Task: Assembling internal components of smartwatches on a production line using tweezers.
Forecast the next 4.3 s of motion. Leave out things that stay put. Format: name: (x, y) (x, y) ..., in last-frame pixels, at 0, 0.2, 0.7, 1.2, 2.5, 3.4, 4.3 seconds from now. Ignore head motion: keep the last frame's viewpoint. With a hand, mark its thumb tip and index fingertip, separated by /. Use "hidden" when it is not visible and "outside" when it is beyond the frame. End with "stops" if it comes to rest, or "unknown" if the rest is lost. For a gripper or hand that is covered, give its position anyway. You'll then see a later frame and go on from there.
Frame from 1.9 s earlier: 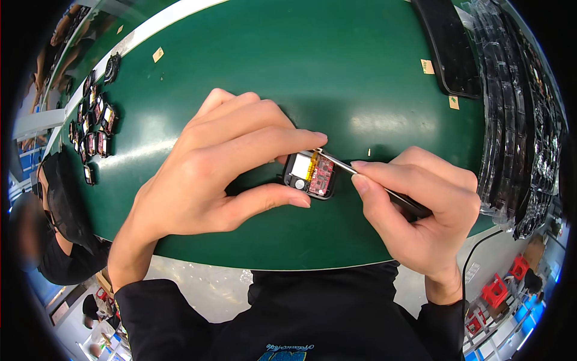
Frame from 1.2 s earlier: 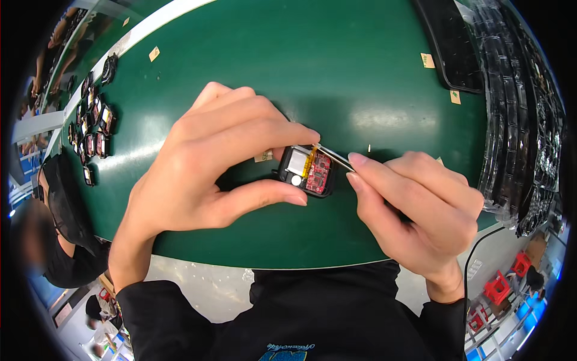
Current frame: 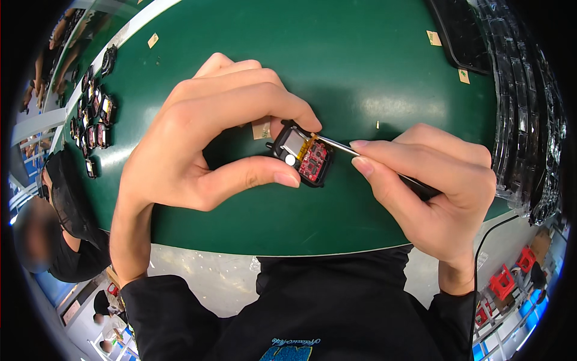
metal tweezers with black grip: (370, 160) (368, 161) (379, 166) (400, 189) (411, 185) (392, 159) (380, 155)
open smartwatch case with red circuit board: (303, 154) (302, 156) (302, 152) (458, 61) hidden hidden hidden
open smartwatch case with red circuit board: hidden hidden hidden hidden (224, 46) (331, 150) (322, 150)
left hand: (290, 204)/(292, 124) (291, 205)/(294, 125) (294, 196)/(302, 122) (427, 127)/(421, 17) (209, 40)/(227, 14) (314, 189)/(333, 116) (306, 193)/(316, 111)
right hand: (369, 162)/(362, 148) (366, 162)/(359, 147) (378, 163)/(371, 153) (389, 187)/(391, 170) (401, 181)/(406, 164) (390, 158)/(387, 146) (388, 158)/(381, 135)

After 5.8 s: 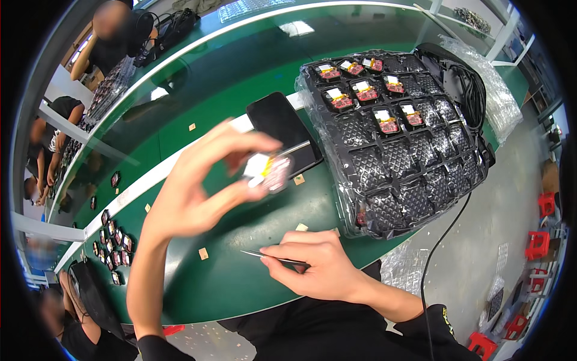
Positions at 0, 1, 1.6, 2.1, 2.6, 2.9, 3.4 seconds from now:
metal tweezers with black grip: (275, 259) (278, 254) (284, 249) (268, 256) (260, 253) (259, 253) (254, 251)
open smartwatch case with red circuit board: (267, 172) (351, 129) (351, 129) hidden hidden hidden hidden
open smartwatch case with red circuit board: (115, 179) (127, 168) (203, 236) (219, 258) (230, 260) stops
left hand: (264, 197)/(271, 148) (127, 173)/(127, 163) (229, 255)/(212, 213) (231, 279)/(225, 239) (233, 287)/(227, 244) stops
right hand: (268, 260)/(262, 252) (275, 256)/(270, 248) (280, 249)/(274, 239) (268, 256)/(259, 246) (263, 254)/(253, 248) (262, 254)/(251, 246) (260, 252)/(246, 244)

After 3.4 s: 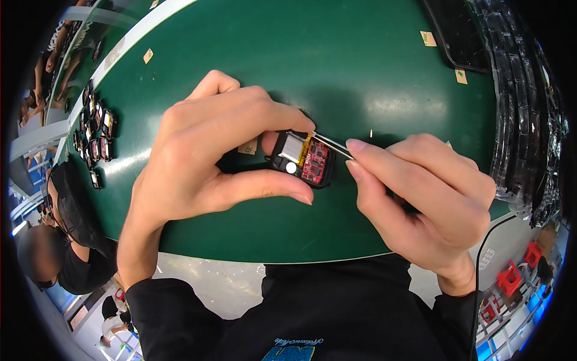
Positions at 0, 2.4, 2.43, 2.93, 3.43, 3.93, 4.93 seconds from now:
metal tweezers with black grip: (362, 161) (368, 178) (369, 176) (363, 175) (362, 178) stops
open smartwatch case with red circuit board: (303, 158) (297, 177) (296, 176) (296, 174) (294, 176) stops
left hand: (294, 217)/(299, 124) (285, 230)/(288, 140) (285, 230)/(288, 140) (286, 232)/(289, 135) (285, 229)/(285, 142) stops
right hand: (366, 164)/(358, 145) (372, 177)/(362, 157) (372, 177)/(364, 156) (370, 176)/(359, 160) (371, 175)/(357, 160) (372, 181)/(360, 164) (373, 176)/(359, 161)

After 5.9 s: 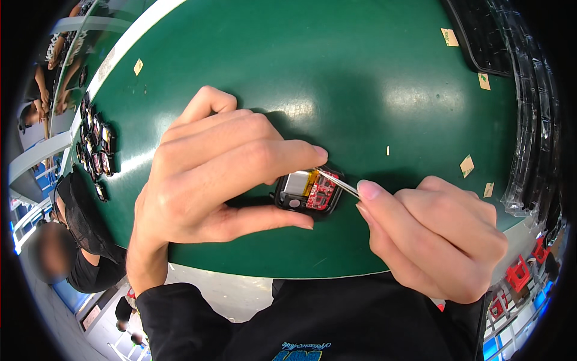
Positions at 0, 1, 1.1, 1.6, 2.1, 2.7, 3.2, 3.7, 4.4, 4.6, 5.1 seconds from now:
metal tweezers with black grip: (370, 199) (371, 193) (370, 193) (372, 194) (375, 199) (361, 198) (396, 217) (398, 211) (403, 220) (398, 222) (411, 217)
open smartwatch case with red circuit board: (309, 190) (300, 190) (298, 190) (296, 192) (300, 187) (308, 179) (292, 161) hidden hidden hidden hidden
open smartwatch case with red circuit board: hidden hidden hidden hidden hidden hidden hidden hidden outside outside (303, 54)
left hand: (302, 228)/(304, 156) (289, 252)/(292, 144) (289, 253)/(290, 146) (294, 248)/(290, 157) (294, 235)/(293, 156) (299, 205)/(310, 144) (290, 184)/(293, 129) unknown
right hand: (381, 201)/(372, 189) (383, 191)/(368, 178) (384, 191)/(370, 178) (383, 190)/(368, 178) (377, 196)/(370, 187) (362, 198)/(360, 185) (389, 216)/(396, 204) (385, 213)/(391, 194) (385, 224)/(394, 204) (387, 221)/(394, 201) (400, 214)/(406, 197)

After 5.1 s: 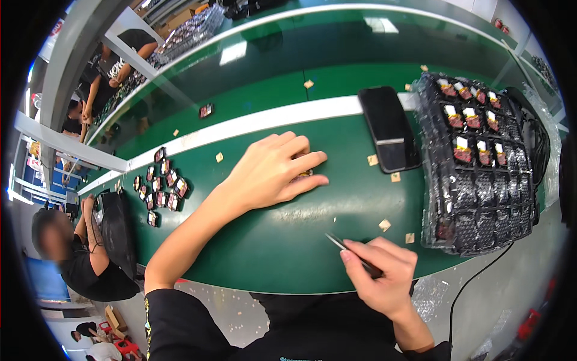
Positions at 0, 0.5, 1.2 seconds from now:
metal tweezers with black grip: (353, 254) (353, 251) (334, 238)
open smartwatch case with red circuit board: (304, 173) (291, 214) (302, 238)
left hand: (321, 184)/(318, 159) (279, 234)/(292, 199) (291, 263)/(301, 218)
right hand: (347, 253)/(348, 241) (348, 252)/(348, 239) (343, 240)/(331, 229)

